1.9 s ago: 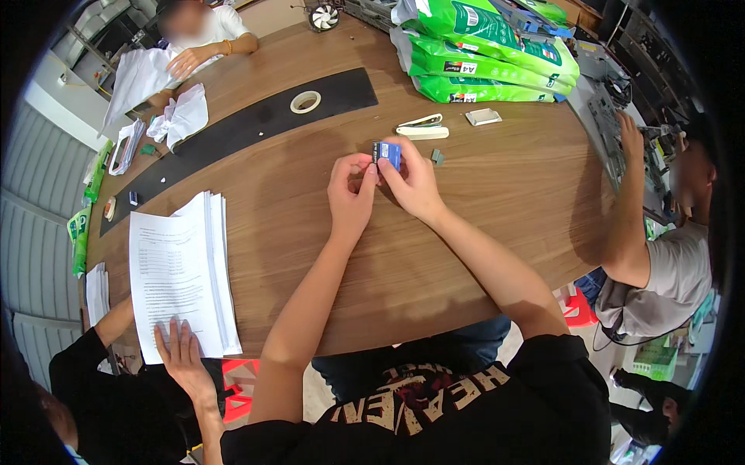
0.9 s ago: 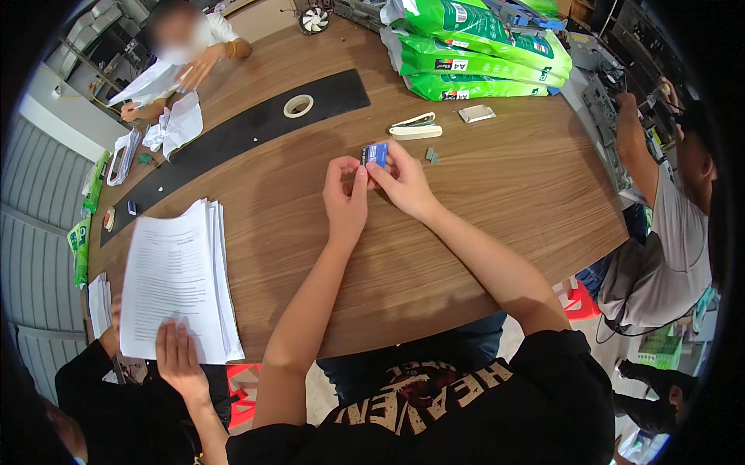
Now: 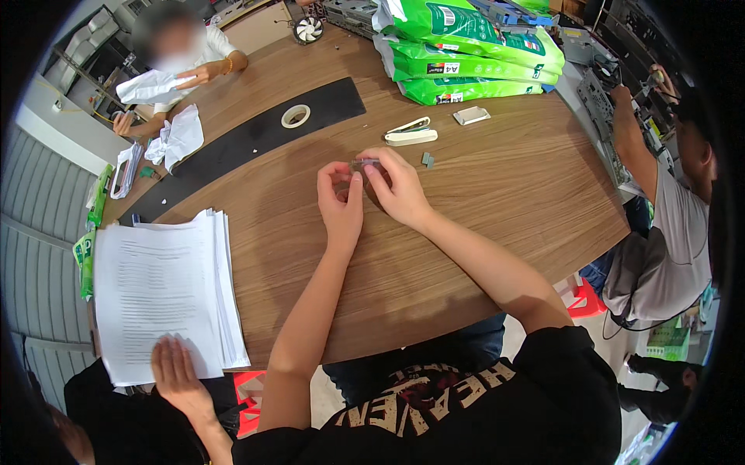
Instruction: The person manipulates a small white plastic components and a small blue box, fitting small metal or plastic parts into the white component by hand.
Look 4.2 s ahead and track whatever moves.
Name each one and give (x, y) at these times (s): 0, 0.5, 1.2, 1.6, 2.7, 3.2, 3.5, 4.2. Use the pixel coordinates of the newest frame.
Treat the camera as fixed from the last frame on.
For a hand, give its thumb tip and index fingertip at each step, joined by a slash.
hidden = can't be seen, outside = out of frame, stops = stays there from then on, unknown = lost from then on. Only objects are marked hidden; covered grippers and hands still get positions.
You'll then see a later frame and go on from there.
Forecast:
small blue staple box: (364, 163) (359, 168) (367, 167) (371, 167) (382, 175) (383, 178) (376, 172) (382, 173)
left hand: (355, 174)/(350, 170) (353, 172)/(358, 166) (364, 173)/(367, 173) (367, 176)/(366, 172) (377, 182)/(374, 181) stops
right hand: (369, 171)/(366, 162) (382, 166)/(365, 152) (373, 163)/(366, 157) (375, 165)/(369, 168) (387, 176)/(390, 176) (387, 184)/(396, 181) (382, 176)/(387, 176) (384, 179)/(387, 175)

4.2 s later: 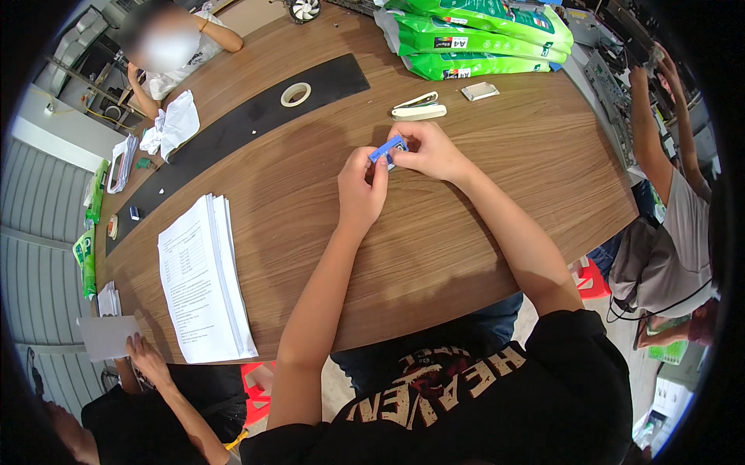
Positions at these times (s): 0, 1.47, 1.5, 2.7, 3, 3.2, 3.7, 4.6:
small blue staple box: (389, 150) (384, 147) (384, 148) (382, 151) (381, 152) (380, 153) (378, 156) (373, 152)
left hand: (384, 158)/(381, 157) (380, 156)/(378, 152) (380, 156)/(378, 152) (377, 158)/(376, 158) (375, 159)/(374, 158) (375, 159)/(372, 160) (373, 159)/(369, 163) (368, 151)/(371, 154)
right hand: (390, 157)/(394, 152) (388, 152)/(387, 149) (388, 152)/(387, 149) (386, 156)/(395, 153) (383, 157)/(392, 152) (382, 160)/(391, 152) (380, 162)/(388, 154) (377, 151)/(372, 152)

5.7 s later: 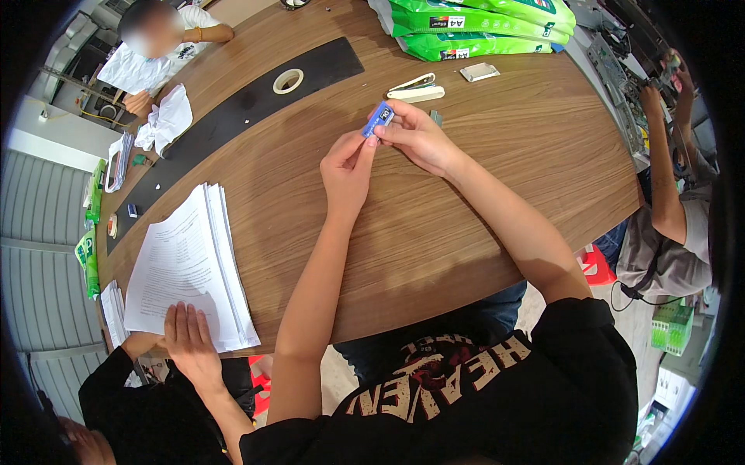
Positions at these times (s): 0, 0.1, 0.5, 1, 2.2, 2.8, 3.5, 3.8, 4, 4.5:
small blue staple box: (378, 120) (379, 119) (380, 120) (379, 120) (375, 129) (377, 136) (377, 144) (382, 145) (386, 147) (378, 144)
right hand: (378, 129)/(373, 119) (378, 128)/(373, 119) (379, 128)/(372, 119) (379, 127)/(371, 119) (380, 127)/(371, 123) (384, 131)/(379, 129) (388, 141)/(392, 139) (388, 143)/(398, 141) (388, 143)/(401, 139) (385, 137)/(384, 136)

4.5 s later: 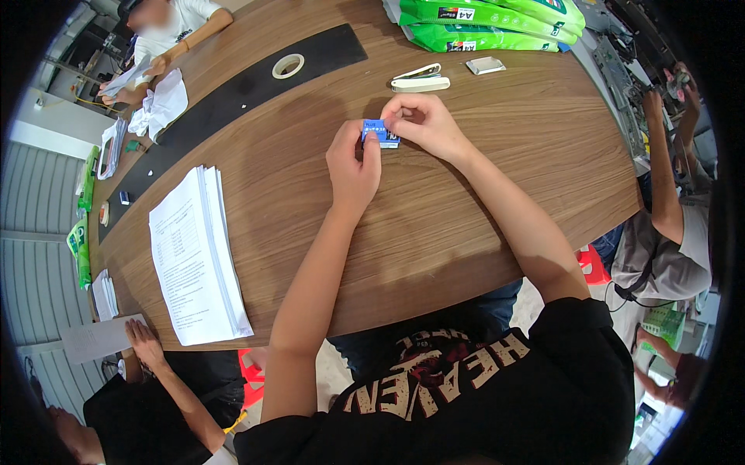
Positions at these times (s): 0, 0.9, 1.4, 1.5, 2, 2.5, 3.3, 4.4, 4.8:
small blue staple box: (380, 133) (381, 134) (370, 113) (372, 116) (370, 114) (371, 111) stops
left hand: (371, 134)/(373, 132) (373, 137)/(375, 134) (370, 126)/(367, 122) (374, 125)/(371, 120) (354, 118)/(357, 116) (356, 119)/(355, 116) (371, 125)/(366, 130) stops
right hand: (387, 126)/(386, 124) (387, 132)/(389, 128) (382, 112)/(376, 104) (382, 113)/(376, 106) (375, 121)/(364, 105) (377, 124)/(372, 112) (381, 128)/(383, 122) (382, 128)/(385, 121) (382, 127)/(378, 120)

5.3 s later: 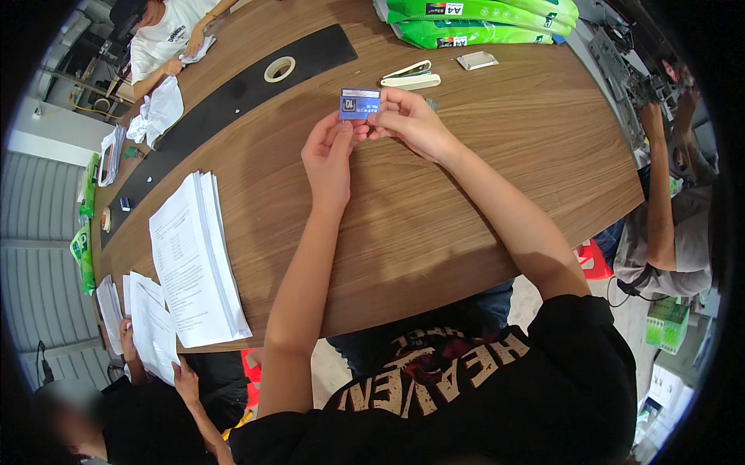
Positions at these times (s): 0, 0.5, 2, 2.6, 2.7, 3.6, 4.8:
left hand: (346, 124)/(346, 110) (353, 123)/(350, 106) (351, 124)/(348, 106) (347, 127)/(346, 118) (350, 127)/(348, 122) (354, 125)/(343, 115) (336, 121)/(346, 128)
right hand: (370, 115)/(366, 111) (378, 114)/(363, 102) (365, 132)/(356, 121) (367, 135)/(357, 129) (368, 133)/(360, 127) (362, 126)/(360, 125) (366, 128)/(372, 132)

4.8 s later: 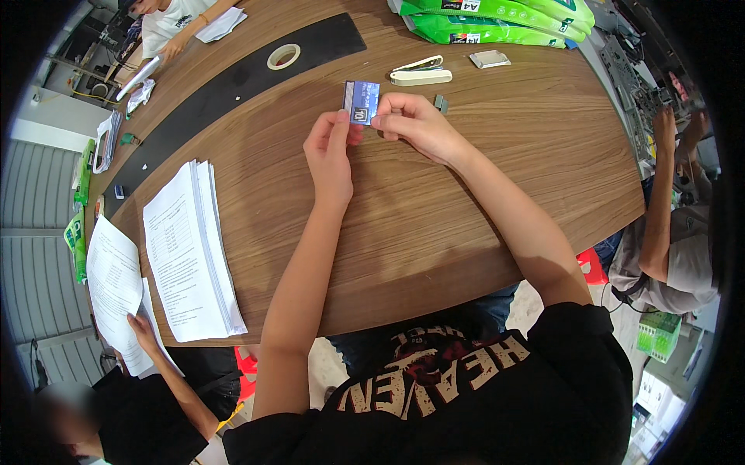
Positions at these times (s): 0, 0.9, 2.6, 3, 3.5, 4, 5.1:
small blue staple box: (362, 102) (359, 104) (361, 130) (361, 131) (359, 131) (356, 131) (349, 110)
left hand: (343, 113)/(353, 121) (337, 112)/(350, 121) (374, 123)/(368, 115) (376, 124)/(369, 118) (373, 123)/(367, 118) (371, 121)/(365, 116) (359, 117)/(348, 102)
right hand: (374, 122)/(380, 127) (370, 127)/(372, 129) (383, 111)/(377, 107) (382, 117)/(377, 112) (379, 113)/(374, 110) (377, 115)/(371, 109) (383, 107)/(375, 108)

